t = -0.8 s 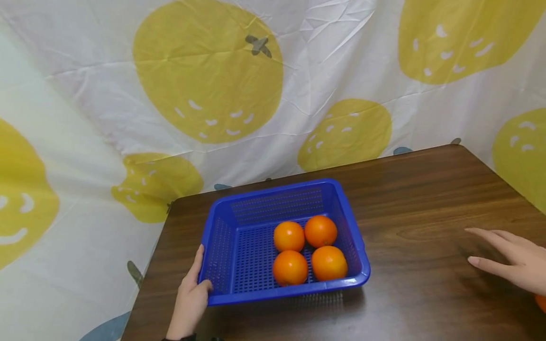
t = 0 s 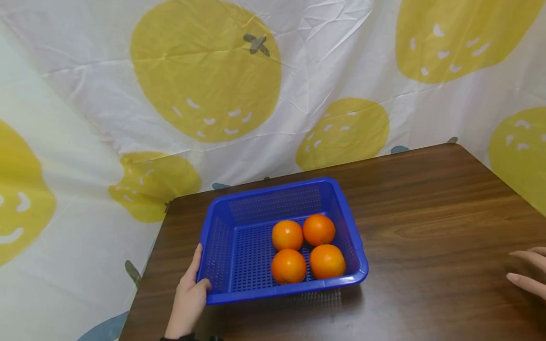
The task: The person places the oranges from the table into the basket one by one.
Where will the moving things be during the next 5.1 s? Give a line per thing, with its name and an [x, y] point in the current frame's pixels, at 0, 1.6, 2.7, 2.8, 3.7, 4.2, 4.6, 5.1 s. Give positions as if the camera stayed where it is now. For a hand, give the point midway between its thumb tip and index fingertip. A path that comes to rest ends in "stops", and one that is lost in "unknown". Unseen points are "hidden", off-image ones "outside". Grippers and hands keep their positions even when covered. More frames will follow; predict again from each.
orange: hidden [519, 271] [353, 203] [345, 204] [291, 227] [274, 240] [259, 254] [255, 267]

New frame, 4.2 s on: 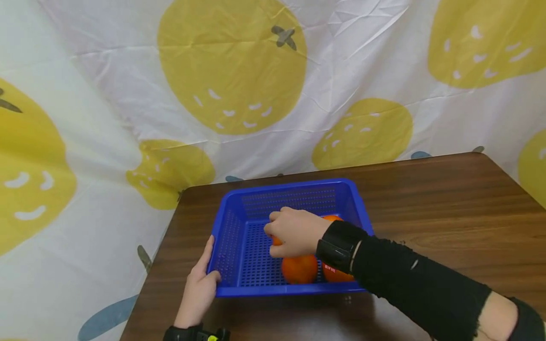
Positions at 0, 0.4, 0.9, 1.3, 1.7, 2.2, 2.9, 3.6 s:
orange: [287, 238] [270, 251] [265, 263] stops
right hand: [268, 239] [249, 249] [244, 263] [245, 264] [245, 265] [246, 264] [249, 256] [288, 237]

